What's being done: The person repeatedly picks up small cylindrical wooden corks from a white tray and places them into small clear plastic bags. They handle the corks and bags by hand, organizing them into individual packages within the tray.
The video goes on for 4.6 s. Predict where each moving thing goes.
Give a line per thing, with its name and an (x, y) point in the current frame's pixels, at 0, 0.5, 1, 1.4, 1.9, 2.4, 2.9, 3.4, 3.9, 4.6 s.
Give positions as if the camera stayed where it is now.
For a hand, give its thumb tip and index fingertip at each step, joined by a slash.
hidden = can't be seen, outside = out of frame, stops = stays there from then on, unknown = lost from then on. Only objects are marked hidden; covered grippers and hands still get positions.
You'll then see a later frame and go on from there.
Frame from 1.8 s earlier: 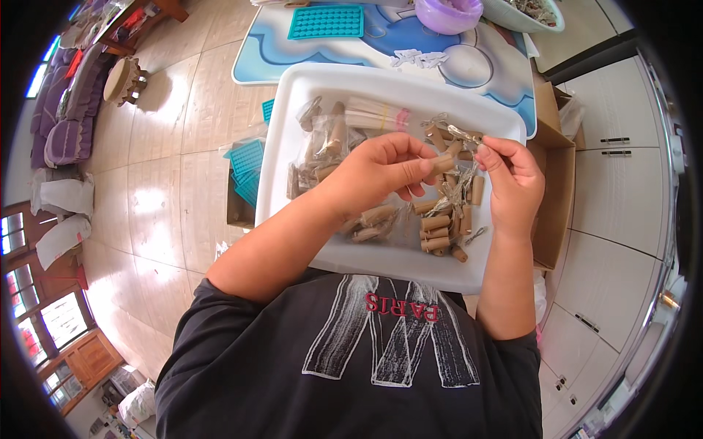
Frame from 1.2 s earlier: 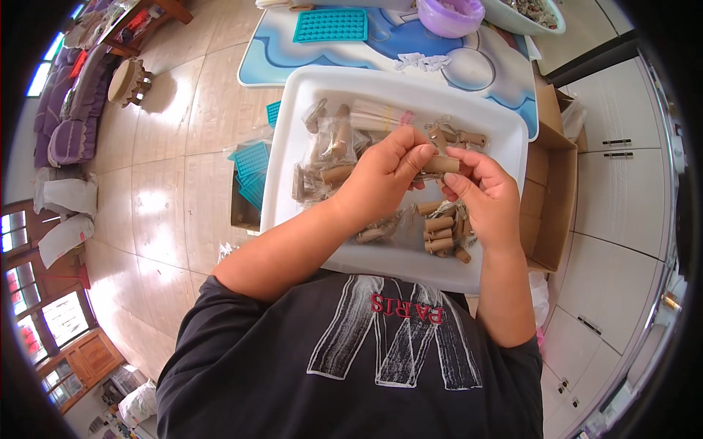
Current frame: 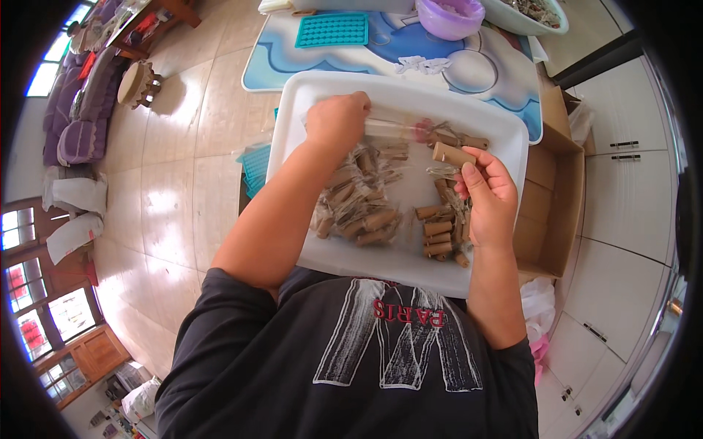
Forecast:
cylindrical wooden cork: (454, 156) (458, 152) (466, 152) (447, 165) (445, 186) (482, 156) (481, 158) (462, 158) (437, 178) (433, 176)
small clear plastic bag: hidden (383, 137) (397, 158) (415, 167) (422, 189) (411, 159) (421, 169) (418, 162) (416, 180) (416, 187)
small coil of twine: (443, 172) (448, 166) (455, 163) (443, 180) (456, 172) (469, 165) (470, 170) (453, 171) hidden hidden
left hand: (365, 114)/(360, 110) (374, 136)/(370, 130) (388, 139)/(383, 141) (420, 173)/(427, 145) (424, 188)/(431, 170) (403, 155)/(402, 128) (410, 164)/(408, 156) (403, 164)/(403, 148) (416, 192)/(414, 182) (423, 182)/(420, 180)
right hand: (467, 165)/(465, 149) (469, 165)/(470, 146) (474, 165)/(479, 146) (457, 175)/(459, 155) (450, 192)/(454, 179) (487, 170)/(492, 154) (488, 172)/(490, 152) (467, 173)/(477, 160) (452, 178)/(452, 165) (443, 184)/(446, 174)

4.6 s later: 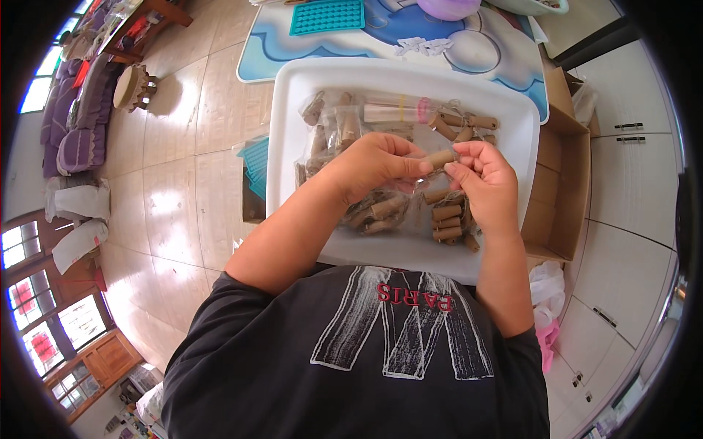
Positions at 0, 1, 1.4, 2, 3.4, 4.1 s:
cylindrical wooden cork: (439, 159) (425, 172) (434, 191) (429, 169) hidden hidden
cylindrical wooden cork: (444, 128) (444, 128) (444, 128) (444, 128) (449, 134) (451, 154)
small clear plastic bag: (423, 171) (428, 174) (434, 191) (437, 167) hidden hidden
left hand: (429, 165)/(426, 163) (425, 151)/(431, 146) (438, 171)/(444, 165) (419, 140)/(423, 139) (426, 129)/(438, 121) (439, 163)/(438, 141)
right hand: (450, 166)/(453, 156) (452, 161)/(449, 153) (448, 154)/(455, 155) (468, 149)/(462, 146) (539, 144)/(525, 142) (459, 157)/(459, 141)

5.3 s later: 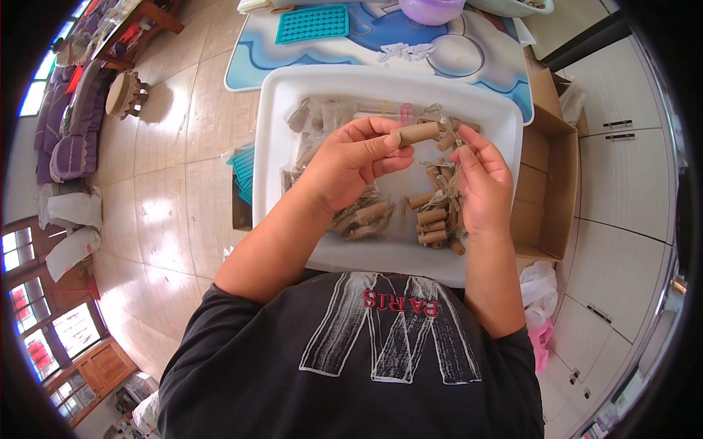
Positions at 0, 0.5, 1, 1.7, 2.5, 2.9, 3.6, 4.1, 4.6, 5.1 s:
cylindrical wooden cork: (416, 134) (430, 157) (436, 154) (444, 152) (443, 150) (441, 151) (453, 143) (420, 168) (421, 159) (424, 169)
small clear plastic bag: hidden hidden hidden hidden hidden (314, 104) (398, 162) (398, 176) (402, 165) (411, 168)
small coil of twine: (454, 134) (416, 172) (422, 169) (427, 167) (425, 167) (425, 166) (439, 151) (417, 182) (422, 173) (427, 166)
banded bundle of plastic bags: (381, 112) (381, 112) (381, 112) (381, 112) (354, 112) stops
left hand: (389, 131)/(400, 129) (405, 143)/(409, 158) (359, 102)/(357, 92) (359, 113)/(345, 107) (327, 105)/(320, 99) (307, 94)/(302, 92) (383, 153)/(376, 154) (401, 184)/(398, 170) (406, 177)/(404, 150) (411, 178)/(409, 154)
right hand: (465, 149)/(460, 138) (433, 167)/(436, 149) (442, 164)/(447, 150) (448, 165)/(456, 149) (447, 164)/(455, 147) (446, 165)/(454, 147) (455, 159)/(466, 141) (430, 175)/(429, 161) (437, 166)/(433, 154) (432, 176)/(430, 162)

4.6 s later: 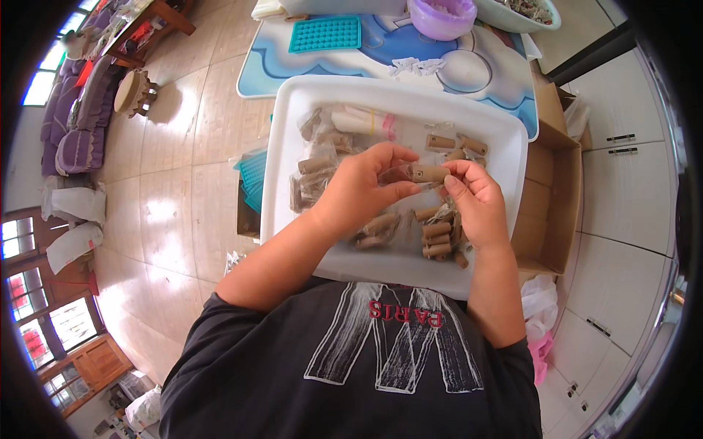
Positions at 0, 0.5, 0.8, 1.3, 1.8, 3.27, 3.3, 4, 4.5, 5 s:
cylindrical wooden cork: (429, 173) (431, 183) (441, 171) (458, 156) (449, 159) (402, 185) (402, 184) (408, 192) (420, 207) (410, 192)
small clear plastic bag: (411, 179) (420, 182) (428, 167) (416, 166) (417, 166) (407, 194) (406, 194) (420, 198) (422, 208) (421, 194)
small coil of twine: (429, 187) (435, 181) (438, 177) (443, 170) (435, 175) hidden hidden hidden hidden hidden
left hand: (414, 190)/(413, 164) (420, 192)/(419, 168) (411, 165)/(426, 156) (389, 147)/(395, 154) (397, 156)/(396, 160) (414, 185)/(416, 173) (414, 184)/(417, 171) (414, 168)/(421, 165) (429, 187)/(434, 180) (411, 167)/(417, 163)
right hand: (445, 180)/(441, 169) (440, 191)/(438, 176) (455, 183)/(449, 169) (469, 175)/(469, 161) (457, 178)/(462, 167) (432, 190)/(435, 176) (434, 187)/(438, 173) (448, 172)/(449, 170) (434, 175)/(440, 173) (493, 157)/(480, 160)

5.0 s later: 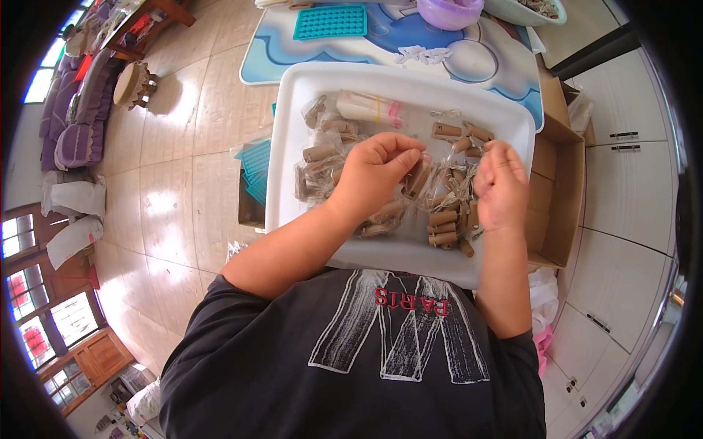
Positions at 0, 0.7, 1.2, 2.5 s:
left hand: (417, 154)/(423, 150) (407, 155)/(417, 158) (348, 143)/(350, 131) (457, 120)/(450, 116)
right hand: (499, 145)/(486, 148) (453, 162)/(450, 162) (518, 148)/(498, 148) (509, 148)/(499, 143)

